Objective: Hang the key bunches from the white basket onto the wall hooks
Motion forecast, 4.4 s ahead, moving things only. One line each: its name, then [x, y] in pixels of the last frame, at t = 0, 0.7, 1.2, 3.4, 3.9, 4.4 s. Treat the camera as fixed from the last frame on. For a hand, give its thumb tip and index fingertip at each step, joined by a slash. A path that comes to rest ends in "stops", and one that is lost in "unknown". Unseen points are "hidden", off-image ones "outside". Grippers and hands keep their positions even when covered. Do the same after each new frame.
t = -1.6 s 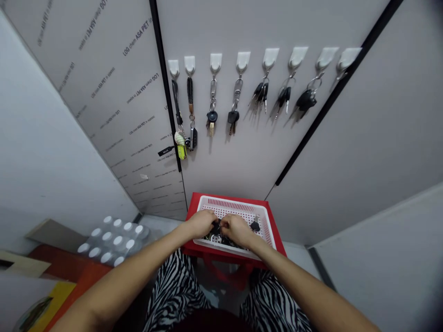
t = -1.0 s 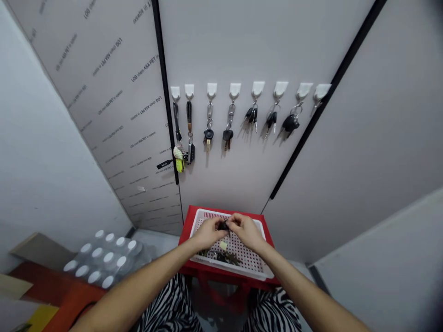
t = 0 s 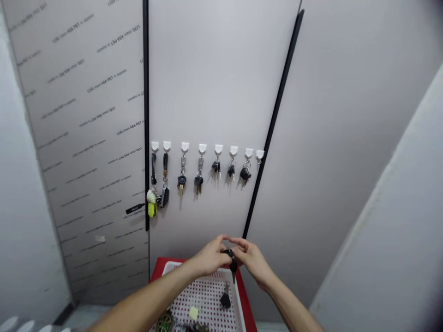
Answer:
black key bunch on metal ring: [232, 261] [257, 192] [261, 173] stops
left hand: [229, 261]/[230, 240] [255, 204]/[253, 193] [261, 185]/[259, 175] [186, 313]/[191, 314] [186, 313]/[191, 315] [187, 283]/[192, 260]
right hand: [231, 251]/[228, 244] [264, 183]/[261, 182] [265, 164]/[261, 163] unknown

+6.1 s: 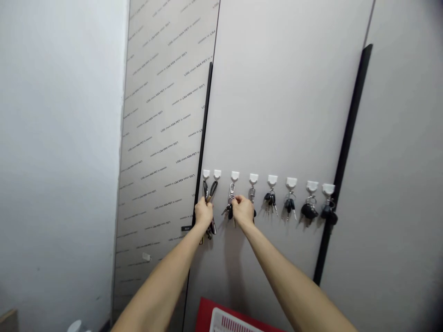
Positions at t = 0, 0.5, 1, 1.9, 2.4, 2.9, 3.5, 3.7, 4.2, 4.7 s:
key bunch with neon yellow tag and lanyard: [202, 231] [193, 209] [200, 207] [199, 254] outside outside outside outside stops
black car key bunch with leather strap: [212, 221] [202, 195] [211, 190] [226, 237] outside outside outside outside stops
key bunch with metal clasp and brass key: [230, 209] [230, 196] [252, 233] outside outside outside outside outside hidden hidden
dark key bunch with metal clasp: [253, 208] [253, 208] [253, 208] [253, 208] [253, 208] [253, 208] [253, 208] [253, 208] [263, 217] [268, 188]
left hand: [209, 204]/[210, 201] [208, 172]/[207, 177] [207, 167]/[210, 173] [218, 206]/[208, 207] outside/[251, 325] outside outside [252, 275]/[248, 259] [260, 211]/[260, 213] [268, 185]/[270, 182]
right hand: [234, 200]/[231, 200] [234, 184]/[228, 183] [251, 220]/[245, 218] [264, 320]/[256, 315] outside outside outside [290, 279]/[284, 279] [287, 207]/[291, 203] unknown

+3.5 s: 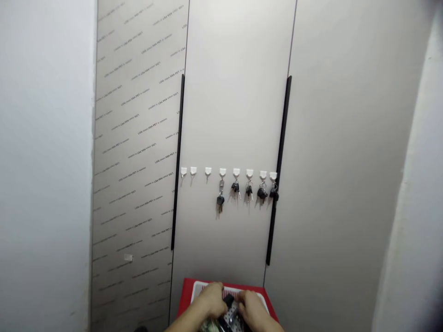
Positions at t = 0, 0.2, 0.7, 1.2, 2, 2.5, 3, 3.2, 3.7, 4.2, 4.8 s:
key bunch with neon yellow tag and lanyard: [211, 325] [219, 300] stops
black car key bunch with leather strap: [227, 309] [233, 294] [233, 294] [233, 294] [233, 294] [233, 294] hidden hidden hidden hidden hidden
dark key bunch with metal clasp: [220, 200] [220, 200] [228, 201] [231, 178] [226, 172] [237, 271] [243, 312] hidden hidden hidden hidden
small bunch of black-headed keys: [235, 187] [235, 187] [235, 187] [235, 187] [232, 170] [243, 275] [247, 316] hidden hidden hidden hidden
small bunch of black-headed keys: [248, 190] [248, 190] [249, 190] [249, 184] [248, 173] [248, 274] [252, 316] hidden hidden hidden hidden
black key bunch on metal ring: [274, 194] [274, 194] [274, 194] [274, 194] [274, 194] [274, 194] [274, 194] [274, 194] [280, 188] [281, 183] [277, 186]
left hand: [222, 312]/[224, 295] [222, 243]/[219, 234] [227, 196]/[227, 197] [231, 175]/[233, 173] [227, 173]/[229, 174] [232, 264]/[237, 268] [241, 311]/[242, 309] [256, 230]/[255, 224] [264, 187]/[264, 191] [263, 185]/[262, 188] [257, 193]/[256, 197]
right hand: [244, 304]/[237, 311] [246, 239]/[243, 241] [246, 190]/[250, 188] unknown

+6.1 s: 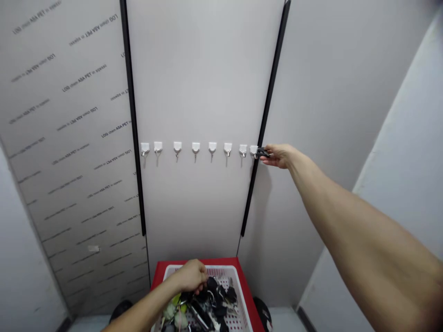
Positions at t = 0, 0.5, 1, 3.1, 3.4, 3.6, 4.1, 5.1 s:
black key bunch on metal ring: [254, 164] [253, 162] [227, 289] hidden hidden hidden hidden hidden
left hand: [206, 280]/[206, 289] [207, 284]/[207, 293] [213, 288]/[211, 288] unknown

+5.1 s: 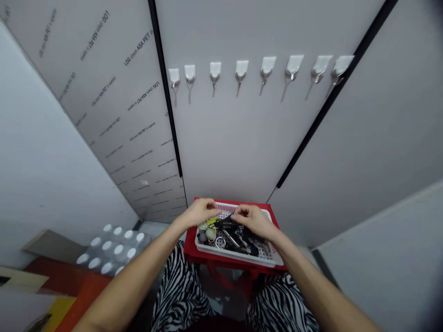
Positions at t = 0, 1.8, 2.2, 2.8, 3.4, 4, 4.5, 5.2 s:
key bunch with neon yellow tag and lanyard: [210, 229] [242, 225] [239, 218] [239, 214] [190, 159] [179, 146] [176, 145] [179, 152]
right hand: [231, 217]/[234, 220] [258, 219]/[258, 215] [262, 201]/[261, 196] [253, 168]/[252, 157] [187, 83]/[193, 85] [172, 88]/[170, 84] [169, 82]/[164, 74] [173, 91]/[170, 85]

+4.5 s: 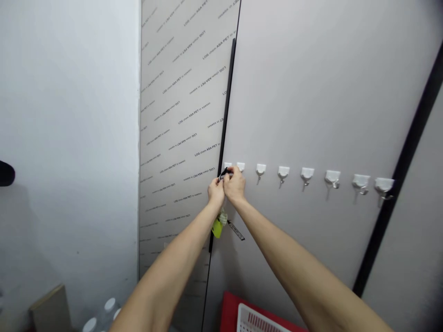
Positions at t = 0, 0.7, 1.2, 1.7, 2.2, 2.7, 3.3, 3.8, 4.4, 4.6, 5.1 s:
black car key bunch with leather strap: hidden hidden hidden hidden hidden hidden outside outside outside outside [241, 217]
left hand: [223, 181]/[225, 182] [227, 188]/[229, 190] [228, 185]/[230, 186] [226, 189]/[227, 192] [226, 227]/[228, 219] outside outside outside [272, 322]/outside [277, 293]/[283, 314] [244, 186]/[246, 197]
right hand: [229, 176]/[226, 170] [229, 181]/[227, 175] [232, 177]/[229, 171] [228, 182]/[224, 177] [269, 261]/[263, 256] outside outside outside outside [277, 283]/[266, 281] [240, 179]/[239, 181]

